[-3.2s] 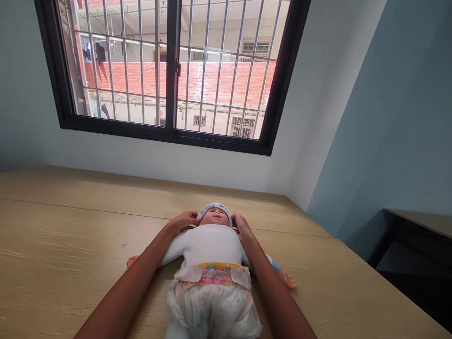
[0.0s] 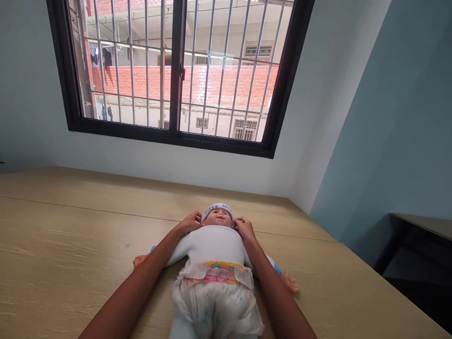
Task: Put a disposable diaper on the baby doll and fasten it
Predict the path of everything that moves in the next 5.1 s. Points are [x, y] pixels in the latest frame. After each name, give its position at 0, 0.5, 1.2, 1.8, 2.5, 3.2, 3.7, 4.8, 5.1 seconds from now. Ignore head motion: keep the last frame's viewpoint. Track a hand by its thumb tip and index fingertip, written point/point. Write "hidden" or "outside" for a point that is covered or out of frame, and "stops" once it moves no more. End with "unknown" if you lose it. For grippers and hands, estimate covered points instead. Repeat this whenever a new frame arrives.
left hand: [204, 229]/[202, 221] [205, 215]/[201, 215] [205, 209]/[201, 214] [206, 207]/[203, 215] [208, 209]/[202, 216] [205, 207]/[202, 219] [205, 206]/[203, 219] [199, 200]/[200, 210] [205, 204]/[203, 214]
right hand: [234, 222]/[235, 223] [237, 215]/[236, 218] [239, 218]/[235, 220] [238, 220]/[234, 221] [233, 217]/[233, 220] [232, 212]/[235, 213] [233, 211]/[236, 215] [232, 213]/[234, 220] [232, 213]/[233, 220]

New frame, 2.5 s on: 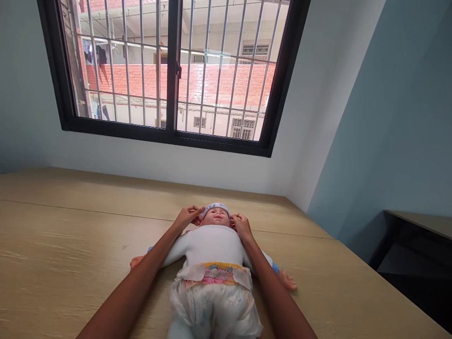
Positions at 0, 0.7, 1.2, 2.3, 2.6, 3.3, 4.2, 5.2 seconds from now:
white disposable diaper with colorful waistband: [215, 295] [215, 295] [215, 295] [215, 295] [215, 295] [215, 295] [213, 299] [212, 266]
left hand: [206, 209]/[200, 216] [204, 207]/[200, 219] [204, 206]/[201, 219] [197, 200]/[199, 210] [203, 204]/[201, 214] [214, 211]/[210, 209] [210, 269]/[205, 266] [208, 248]/[201, 243]
right hand: [231, 217]/[231, 220] [230, 212]/[233, 213] [232, 211]/[234, 215] [230, 212]/[232, 219] [231, 213]/[232, 219] [227, 210]/[225, 207] [238, 278]/[234, 272] [226, 250]/[233, 244]

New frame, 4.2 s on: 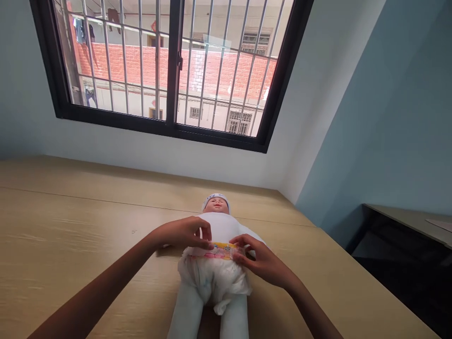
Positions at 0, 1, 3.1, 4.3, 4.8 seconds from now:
white disposable diaper with colorful waistband: [215, 270] [213, 246] [201, 288] [214, 305] [228, 311]
left hand: [213, 246]/[209, 245] [211, 230]/[205, 227] [192, 266]/[204, 269] [210, 308]/[210, 297] [201, 325]/[199, 321]
right hand: [235, 253]/[232, 250] [225, 233]/[230, 229] unknown

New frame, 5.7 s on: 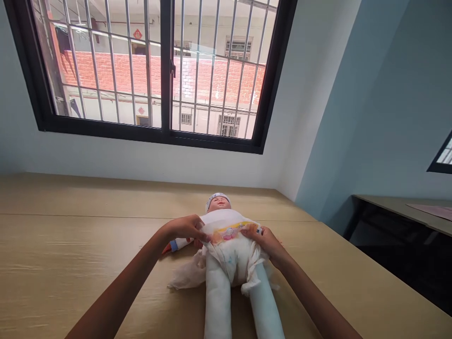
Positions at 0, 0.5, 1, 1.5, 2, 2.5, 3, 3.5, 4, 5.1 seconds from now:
white disposable diaper with colorful waistband: [231, 250] [233, 254] [233, 252] [232, 255] [242, 259] [221, 252] stops
left hand: [215, 243]/[205, 246] [206, 254]/[201, 252] [221, 243]/[205, 241] [213, 247]/[203, 248] [256, 239]/[252, 228] [275, 279]/[260, 268] [269, 272]/[281, 259] [272, 268]/[260, 252] [271, 268]/[268, 247] [273, 271]/[265, 265]
right hand: [245, 232]/[241, 233] [248, 234]/[245, 237] [251, 227]/[246, 231] [249, 233]/[251, 238] [269, 293]/[269, 288] [279, 247]/[280, 257] [275, 233]/[276, 241] [277, 234]/[275, 243] stops

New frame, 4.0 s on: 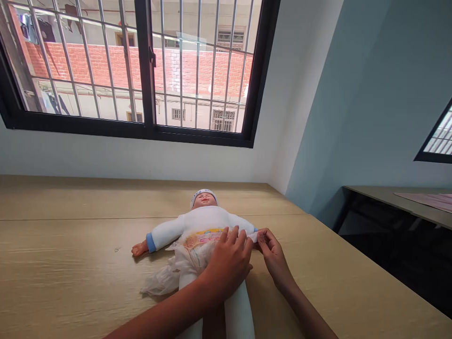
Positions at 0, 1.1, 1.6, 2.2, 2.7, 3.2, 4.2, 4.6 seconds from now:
white disposable diaper with colorful waistband: [201, 250] [202, 251] [204, 252] [205, 253] [194, 253] [212, 254] stops
left hand: [251, 266]/[249, 243] [253, 269]/[246, 262] [256, 270]/[252, 268] [255, 268]/[253, 265] [256, 277]/[247, 241] [198, 189]/[201, 196] [184, 261]/[175, 255] [182, 235]/[177, 236]
right hand: [258, 232]/[257, 241] [259, 232]/[256, 241] [244, 227]/[245, 237] [213, 209]/[210, 202] [231, 190]/[223, 195] [155, 318]/[154, 293] [208, 229]/[199, 219] [201, 231]/[196, 221]

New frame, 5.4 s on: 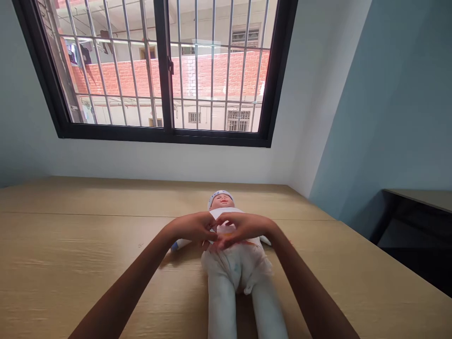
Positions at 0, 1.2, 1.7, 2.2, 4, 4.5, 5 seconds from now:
left hand: [221, 241]/[209, 245] [238, 209]/[231, 209] [239, 214]/[223, 243] [238, 218]/[232, 258] [240, 231]/[220, 277] [238, 229]/[215, 274] [234, 233]/[223, 270]

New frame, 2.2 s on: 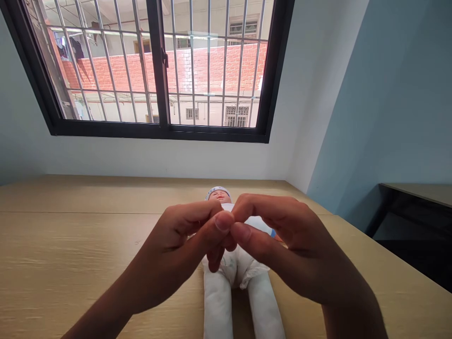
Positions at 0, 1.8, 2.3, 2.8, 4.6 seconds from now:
left hand: [231, 214]/[224, 255] [231, 227]/[211, 275] [229, 225]/[206, 272] [225, 229]/[214, 268] [226, 260]/[203, 301]

